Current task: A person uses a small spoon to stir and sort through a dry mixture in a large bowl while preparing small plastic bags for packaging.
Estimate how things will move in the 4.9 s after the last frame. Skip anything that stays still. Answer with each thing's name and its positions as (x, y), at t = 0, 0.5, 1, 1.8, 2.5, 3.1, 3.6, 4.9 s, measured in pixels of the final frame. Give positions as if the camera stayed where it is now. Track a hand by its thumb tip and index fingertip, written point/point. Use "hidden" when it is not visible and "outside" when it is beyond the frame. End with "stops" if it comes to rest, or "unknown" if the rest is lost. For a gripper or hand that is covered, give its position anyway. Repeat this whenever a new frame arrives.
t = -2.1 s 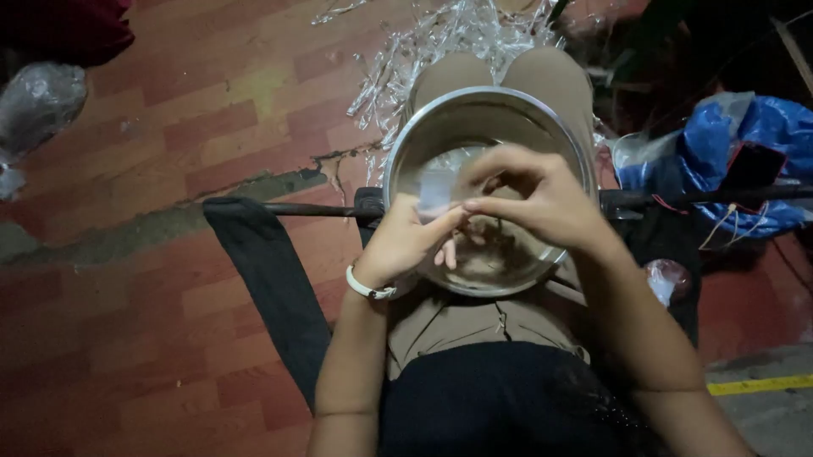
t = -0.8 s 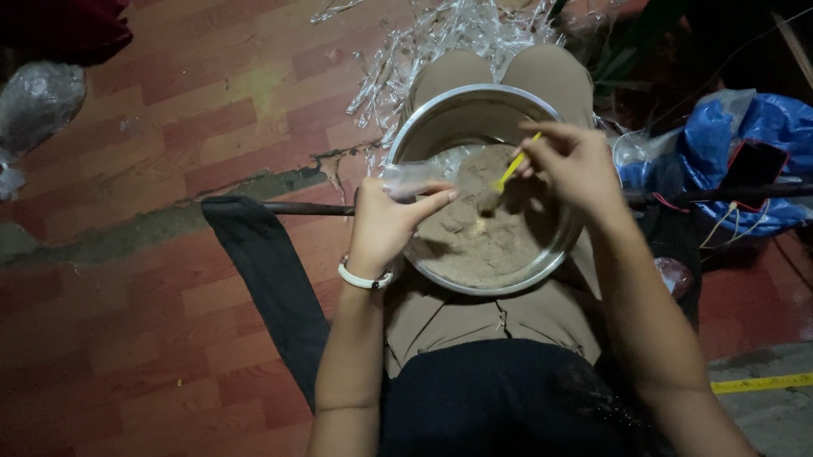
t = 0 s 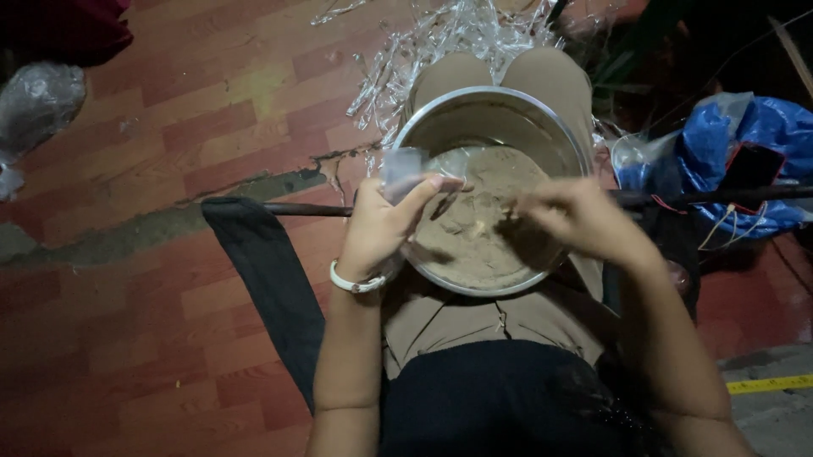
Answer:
small yellow spoon: (511, 211) (513, 222) (513, 222) (513, 222) (513, 222) (513, 222) (513, 222) (511, 171)
bundle of small plastic bags: (403, 175) (436, 209) (416, 188) (448, 202) (428, 202) (409, 189) (422, 199) (420, 194)
narrow clear plastic bag: (446, 171) (458, 193) (494, 196) (489, 209) (600, 100) hidden hidden hidden
narrow clear plastic bag: hidden hidden hidden hidden hidden hidden (477, 212) (442, 193)
left hand: (439, 178)/(458, 182) (469, 237)/(459, 242) (479, 247)/(461, 257) (489, 219)/(486, 233) (464, 207)/(474, 227) (458, 195)/(467, 197) (464, 215)/(462, 211) (460, 207)/(456, 204)
right hand: (530, 212)/(513, 210) (468, 223)/(446, 214) (545, 173)/(525, 179) (481, 203)/(505, 192) (672, 66)/(688, 76) (483, 204)/(486, 196) (496, 216)/(497, 189) (510, 154)/(507, 143)

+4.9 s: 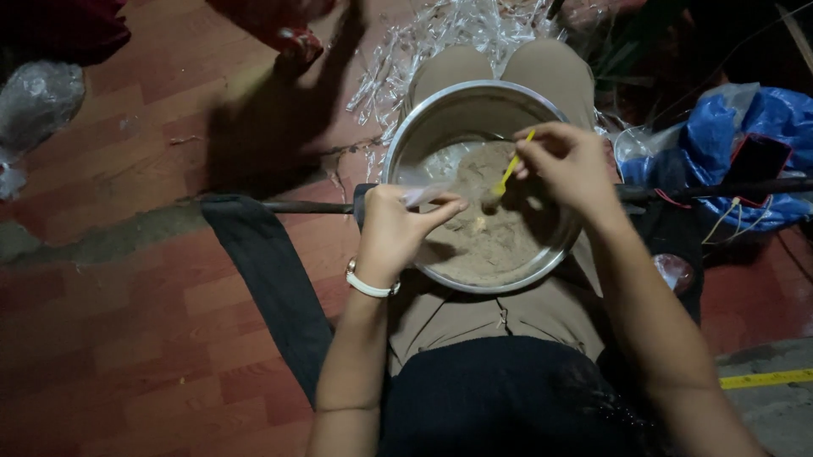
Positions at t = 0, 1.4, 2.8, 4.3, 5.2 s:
small yellow spoon: (512, 166) (528, 169) (525, 218) stops
bundle of small plastic bags: (419, 190) (414, 182) (467, 255) (429, 202) (417, 189)
narrow clear plastic bag: (442, 189) (441, 177) (543, 198) (554, 131) hidden
left hand: (460, 204)/(456, 200) (471, 193)/(463, 179) (490, 297)/(499, 294) (471, 224)/(471, 218) (486, 215)/(469, 192)
right hand: (511, 149)/(508, 138) (545, 138)/(534, 132) (628, 96)/(600, 106) (609, 55)/(617, 84) (484, 196)/(487, 190)

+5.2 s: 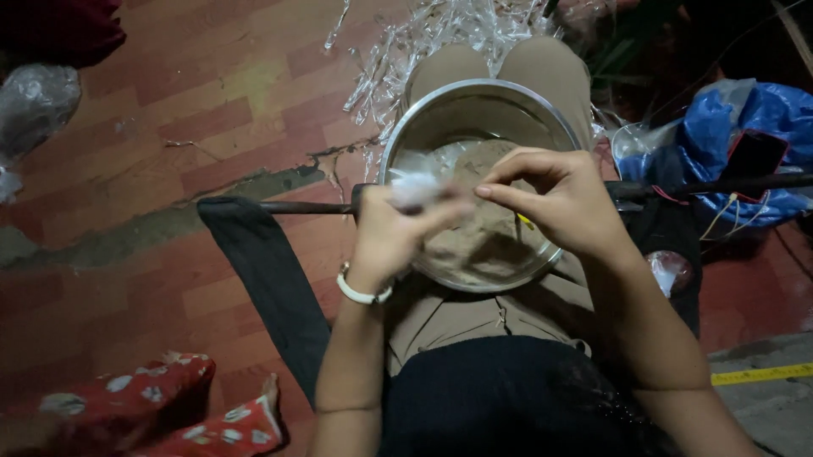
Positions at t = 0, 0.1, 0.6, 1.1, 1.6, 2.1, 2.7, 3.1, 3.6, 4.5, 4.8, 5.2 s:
small yellow spoon: (523, 220) (523, 220) (505, 173) (472, 167) (497, 132) (512, 206) (515, 219) stops
bundle of small plastic bags: (413, 189) (426, 201) (387, 192) (391, 185) (401, 184) (400, 179) (450, 229) (406, 192) (438, 187) (420, 201) (423, 192) (422, 192)
narrow clear plastic bag: hidden (467, 201) (418, 188) (424, 182) (433, 179) (442, 172) (486, 203) (492, 185) (476, 157) (562, 115) hidden hidden
left hand: (483, 214)/(465, 191) (481, 213)/(471, 201) (440, 194)/(438, 183) (442, 199)/(433, 190) (450, 201)/(444, 195) (448, 187)/(456, 183) (493, 266)/(466, 273) (453, 197)/(471, 204) (469, 208)/(474, 246) (469, 224)/(424, 248) (446, 194)/(455, 248) (469, 209)/(467, 214)
right hand: (480, 195)/(483, 189) (488, 203)/(489, 191) (508, 158)/(508, 144) (481, 146)/(473, 138) (515, 97)/(503, 85) (537, 216)/(525, 202) (517, 154)/(496, 168) (526, 159)/(510, 172) (473, 235)/(474, 196) (584, 80)/(585, 96) (585, 54)/(640, 27) (462, 193)/(468, 191)

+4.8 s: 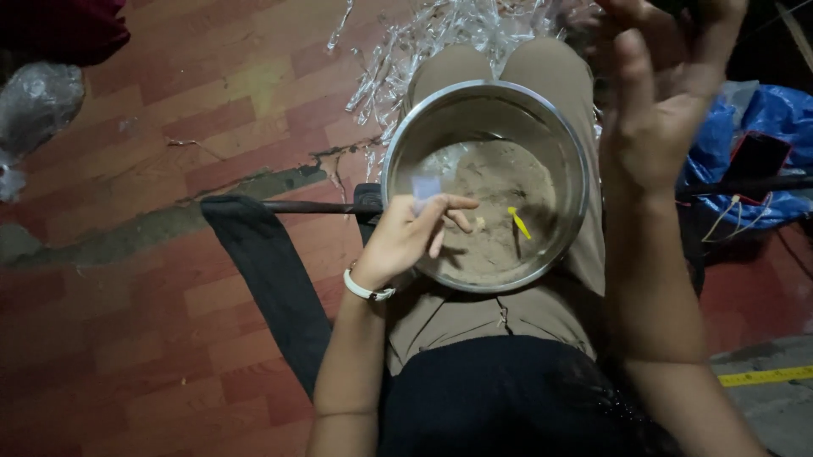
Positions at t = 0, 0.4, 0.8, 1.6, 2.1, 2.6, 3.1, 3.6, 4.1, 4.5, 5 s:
small yellow spoon: (520, 222) (520, 222) (520, 222) (459, 193) (507, 134) (513, 148) (515, 209) stops
bundle of small plastic bags: (426, 192) (425, 191) (421, 196) (386, 186) (398, 181) (403, 176) (421, 180) (441, 239) (447, 220) (432, 178) (415, 175)
narrow clear plastic bag: hidden hidden (462, 197) (420, 183) (429, 176) (441, 166) (446, 169) (550, 206) (495, 184) (487, 195) (489, 149)
left hand: (449, 194)/(457, 247) (471, 209)/(469, 214) (471, 203)/(467, 190) (437, 205)/(433, 192) (445, 193)/(441, 190) (451, 188)/(446, 178) (478, 211)/(467, 196) (475, 278)/(453, 286) (496, 251)/(482, 245) (470, 175)/(470, 232) (472, 194)/(465, 172)
right hand: (588, 55)/(643, 28) (465, 192)/(470, 191) (481, 205)/(483, 190) (460, 175)/(454, 171) (524, 99)/(509, 89) (548, 142)/(537, 134) (466, 207)/(450, 193) (624, 84)/(591, 97) (526, 136)/(491, 133) (487, 200)/(510, 189) (523, 130)/(526, 131)

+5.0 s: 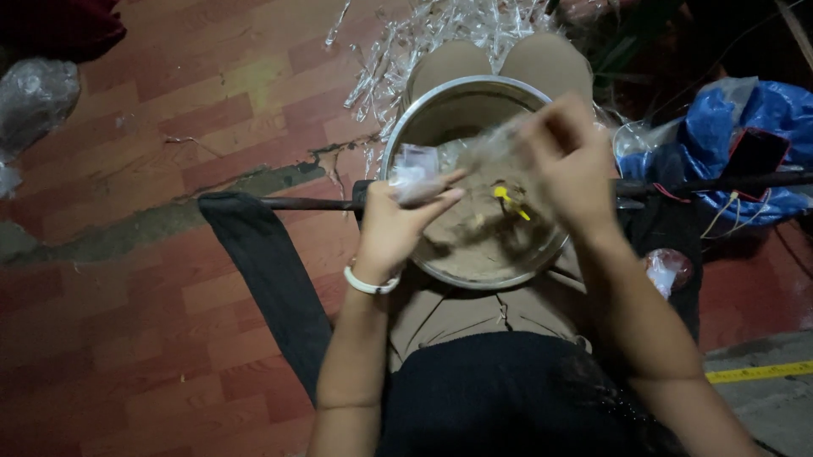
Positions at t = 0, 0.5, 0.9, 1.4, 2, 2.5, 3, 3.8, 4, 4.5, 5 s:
small yellow spoon: (512, 203) (512, 203) (512, 203) (512, 203) hidden hidden (498, 162) (520, 131) (491, 143) (500, 177) (509, 213)
bundle of small plastic bags: (414, 173) (432, 181) (429, 174) (435, 182) (431, 183) (422, 198) (395, 188) (407, 181) (409, 178) (403, 171) (462, 237)
narrow clear plastic bag: (489, 146) (506, 175) (498, 166) (520, 71) hidden hidden hidden hidden hidden hidden hidden
narrow clear plastic bag: hidden hidden hidden hidden hidden (455, 198) (429, 179) (435, 178) (439, 176) (445, 168) (512, 205)
left hand: (472, 192)/(464, 170) (485, 205)/(488, 194) (492, 205)/(484, 168) (465, 198)/(482, 190) (483, 215)/(480, 214) (472, 215)/(467, 207) (446, 192)/(437, 182) (454, 201)/(448, 191) (458, 199)/(452, 184) (458, 179)/(460, 174) (480, 253)/(472, 252)
right hand: (523, 127)/(526, 128) (521, 125)/(533, 138) (512, 141)/(529, 154) (626, 1)/(633, 7) (461, 189)/(458, 183) (492, 209)/(494, 158) (506, 146)/(500, 130) (534, 95)/(523, 83) (508, 118)/(495, 104) (507, 235)/(496, 217) (561, 118)/(553, 131)

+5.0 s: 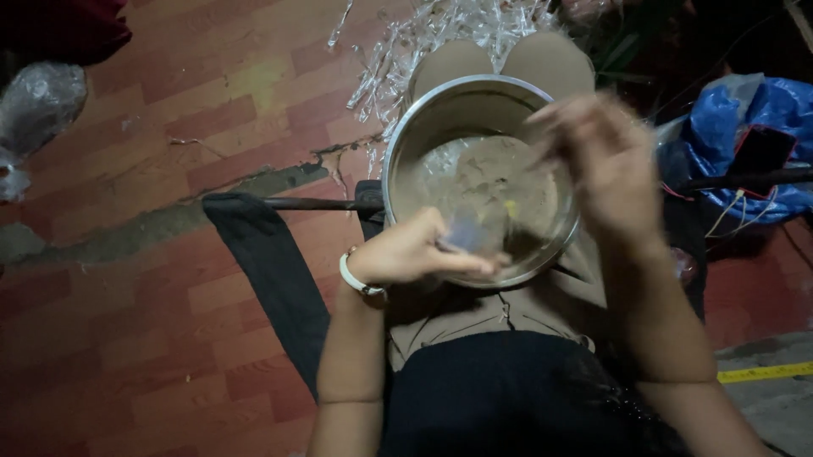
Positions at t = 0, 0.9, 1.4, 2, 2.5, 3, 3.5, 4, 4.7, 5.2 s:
small yellow spoon: (511, 209) (511, 209) (511, 209) (511, 209) (511, 209) (516, 160) (526, 142) (469, 175) (514, 203) (514, 203)
bundle of small plastic bags: (462, 235) (441, 171) (420, 177) (432, 183) (430, 198) (409, 179) (422, 181) (429, 178) (421, 175) (435, 222)
narrow clear plastic bag: (512, 203) (490, 182) (515, 138) hidden hidden hidden hidden hidden hidden hidden
narrow clear plastic bag: hidden hidden hidden hidden (464, 197) (440, 172) (448, 180) (452, 176) (453, 168) (525, 209)
left hand: (481, 251)/(473, 250) (465, 181)/(480, 207) (466, 207)/(461, 186) (467, 199)/(480, 190) (472, 205)/(469, 205) (458, 181)/(453, 174) (470, 194)/(460, 180) (474, 197)/(468, 170) (469, 201)/(472, 191) (470, 261)/(479, 256)
right hand: (560, 115)/(553, 129) (492, 182)/(511, 176) (545, 106)/(544, 117) (465, 190)/(470, 158) (483, 204)/(484, 188) (526, 144)/(525, 131) (542, 118)/(535, 101) (508, 146)/(494, 136) (477, 197)/(456, 176) (578, 116)/(565, 127)

